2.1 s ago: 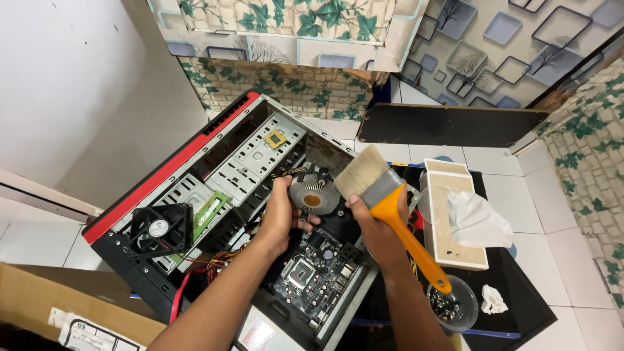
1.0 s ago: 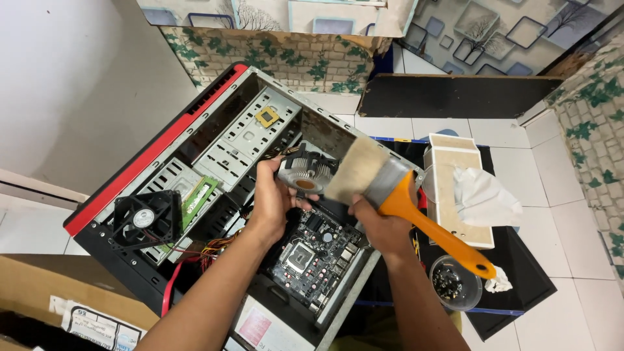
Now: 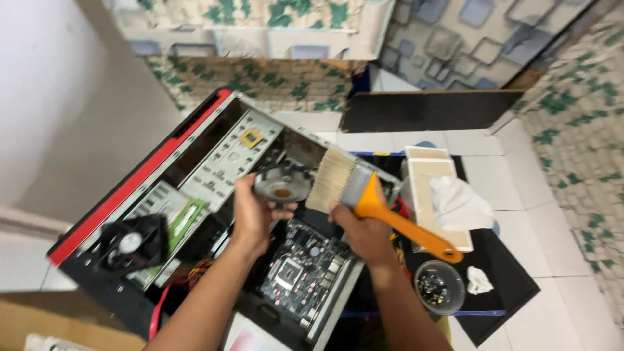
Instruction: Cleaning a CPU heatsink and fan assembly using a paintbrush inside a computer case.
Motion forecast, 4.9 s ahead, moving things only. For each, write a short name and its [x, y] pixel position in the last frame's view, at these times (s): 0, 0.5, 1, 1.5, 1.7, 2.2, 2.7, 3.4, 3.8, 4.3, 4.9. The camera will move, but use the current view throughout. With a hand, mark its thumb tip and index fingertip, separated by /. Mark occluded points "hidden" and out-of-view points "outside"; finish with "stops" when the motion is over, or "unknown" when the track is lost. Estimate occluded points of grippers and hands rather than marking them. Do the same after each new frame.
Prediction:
round CPU heatsink and fan: [283, 183] [298, 184] [297, 181] [287, 180] [288, 180] [292, 175] [285, 184] [308, 187] [314, 190] [313, 193] [307, 194]
orange-handled paintbrush: [371, 200] [376, 199] [384, 196] [374, 196] [378, 197] [393, 193] [394, 193] [375, 182] [375, 184] [373, 189] [369, 191]
left hand: [249, 170]/[281, 177] [285, 178]/[300, 185] [307, 188]/[298, 171] [305, 190]/[288, 167] [304, 187]/[285, 165] [296, 176]/[298, 175] [276, 172]/[287, 175] [289, 198]/[287, 192] [292, 204]/[298, 190] [295, 206]/[298, 190] [296, 201]/[293, 197]
right hand: [336, 206]/[347, 180] [345, 194]/[345, 189] [336, 199]/[344, 196] [333, 197]/[339, 211] [336, 192]/[340, 207] [353, 197]/[348, 188] [367, 185]/[366, 177] [359, 169]/[365, 147] [360, 171]/[364, 156] [357, 175]/[363, 159] [352, 176]/[359, 162]

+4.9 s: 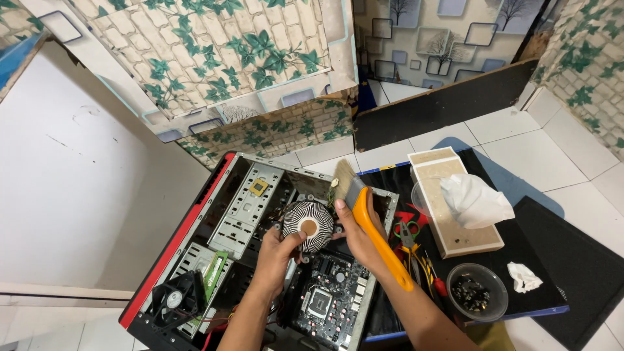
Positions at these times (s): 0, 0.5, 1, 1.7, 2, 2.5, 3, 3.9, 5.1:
round CPU heatsink and fan: [308, 226] [307, 229] [304, 229] [298, 231] [296, 233] [276, 225] [276, 228] [281, 229] [284, 231]
orange-handled paintbrush: [363, 211] [362, 213] [367, 210] [372, 214] [366, 221] [384, 221] [353, 253] [364, 243] [366, 250]
left hand: [300, 235]/[301, 231] [302, 236]/[304, 231] [299, 233]/[302, 232] [283, 220]/[291, 216] [297, 229]/[285, 219] [290, 231]/[249, 214] [291, 235]/[248, 216] [302, 236]/[253, 213] [315, 238]/[262, 214]
right hand: [339, 202]/[350, 184] [337, 204]/[350, 185] [343, 204]/[351, 188] [346, 212]/[326, 208] [342, 221]/[323, 219] [349, 224]/[340, 222] [320, 252]/[319, 247] [332, 244]/[325, 252] [320, 253]/[320, 268]

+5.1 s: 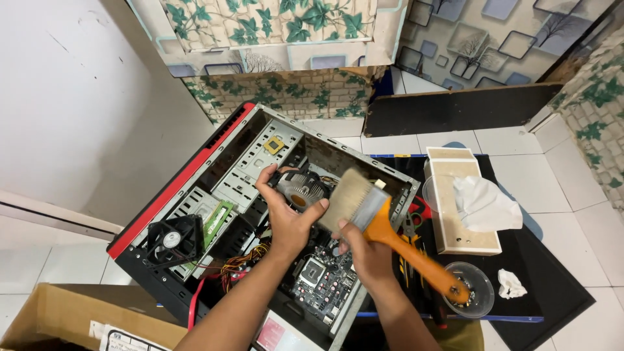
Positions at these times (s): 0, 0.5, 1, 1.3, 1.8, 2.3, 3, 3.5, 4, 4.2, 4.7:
round CPU heatsink and fan: [299, 189] [299, 186] [302, 192] [306, 188] [304, 183] [303, 180] stops
left hand: [330, 202]/[278, 168] [295, 190]/[267, 158] [279, 179]/[310, 184] [286, 180]/[317, 175] [295, 180]/[282, 170] [285, 174]/[299, 182] [283, 173]/[303, 174] [283, 173]/[305, 175] [278, 174]/[304, 170] [279, 174]/[301, 173] [284, 175]/[299, 172]
right hand: [335, 218]/[329, 233] [359, 217]/[344, 224] [364, 225]/[355, 216] [353, 221]/[337, 226] [360, 215]/[341, 232] [364, 213]/[349, 214] [360, 212]/[341, 221] [353, 215]/[338, 222] [353, 213]/[337, 222] [354, 212]/[341, 214] [363, 210]/[352, 210]

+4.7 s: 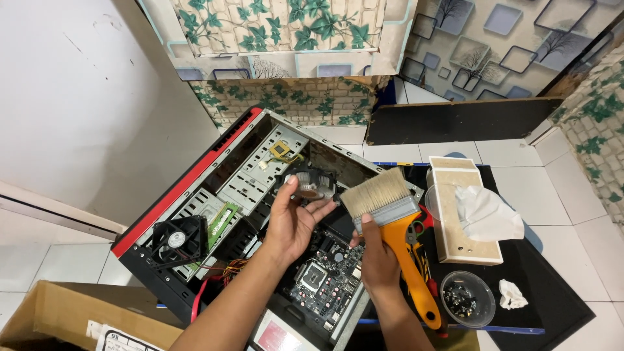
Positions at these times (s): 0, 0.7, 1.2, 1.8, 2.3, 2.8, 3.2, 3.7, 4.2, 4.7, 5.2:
round CPU heatsink and fan: [311, 183] [319, 188] [318, 190] [321, 190] [321, 191] [317, 187] [319, 188] [320, 187] [324, 192] [326, 191] [320, 190]
orange-handled paintbrush: [394, 229] [387, 225] [398, 224] [393, 223] [391, 222] [401, 225] [411, 228] [388, 223] [405, 227] stops
left hand: [292, 181]/[307, 179] [300, 185]/[322, 187] [301, 181]/[322, 192] [301, 179]/[326, 193] [303, 180]/[325, 194] [296, 177]/[322, 191] [298, 178]/[325, 196] [298, 178]/[324, 192] [303, 183]/[326, 198] [305, 185]/[326, 194] [297, 182]/[323, 191]
right hand: [370, 218]/[358, 218] [364, 218]/[348, 228] [375, 216]/[354, 231] [369, 217]/[356, 221] [366, 221]/[361, 214] [373, 219]/[364, 219] [393, 214]/[371, 229] [359, 223]/[358, 217] [384, 214]/[366, 220] [382, 220]/[358, 236] [379, 221]/[358, 231]

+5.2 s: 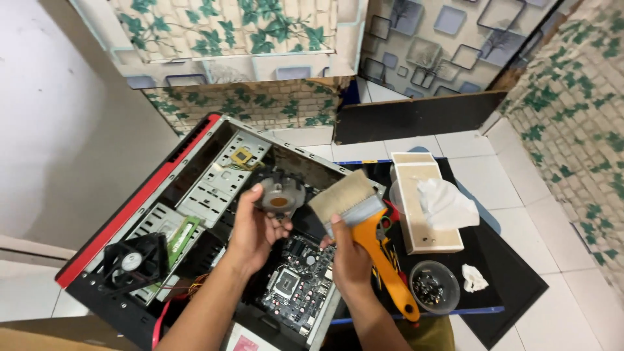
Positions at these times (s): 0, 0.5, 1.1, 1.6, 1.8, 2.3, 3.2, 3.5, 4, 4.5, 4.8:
round CPU heatsink and fan: [280, 194] [279, 191] [267, 186] [263, 188] [265, 190] [279, 198] [263, 193] [264, 194] [277, 199] [276, 198] [277, 194]
orange-handled paintbrush: [365, 227] [353, 218] [358, 220] [357, 219] [356, 218] [356, 219] [357, 220] [364, 221] [364, 226] [351, 222] [359, 222]
left hand: [254, 188]/[284, 194] [253, 187]/[281, 190] [238, 182]/[277, 185] [235, 186]/[272, 182] [237, 189]/[272, 185] [259, 197]/[272, 181] [239, 190]/[251, 174] [235, 189]/[260, 187] [254, 198]/[268, 181] [263, 200]/[267, 176] [256, 193]/[264, 180]
right hand: [340, 219]/[322, 231] [327, 220]/[321, 237] [335, 214]/[325, 216] [334, 211]/[321, 220] [335, 211]/[321, 219] [331, 214]/[319, 219] [332, 220]/[325, 217] [339, 217]/[332, 211] [340, 218]/[335, 210] [323, 225]/[319, 221] [336, 215]/[321, 218]

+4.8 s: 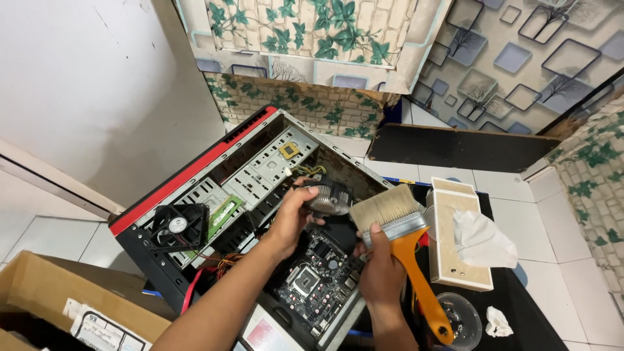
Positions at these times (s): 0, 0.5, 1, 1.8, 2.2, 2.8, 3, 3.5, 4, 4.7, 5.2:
left hand: [311, 191]/[317, 181] [318, 196]/[331, 186] [317, 195]/[327, 182] [296, 180]/[323, 176] [304, 179]/[321, 180] [312, 186]/[319, 185] [313, 188]/[317, 184] [311, 188]/[314, 184] [298, 179]/[321, 182] [305, 184]/[318, 185] [312, 189]/[321, 185]
right hand: [381, 230]/[364, 230] [388, 227]/[368, 231] [383, 227]/[363, 231] [382, 230]/[373, 226] [389, 230]/[371, 231] [384, 230]/[367, 232] [383, 230]/[364, 233] [380, 230]/[372, 226] [383, 232]/[374, 227] [388, 233]/[380, 224] [379, 229]/[370, 226]

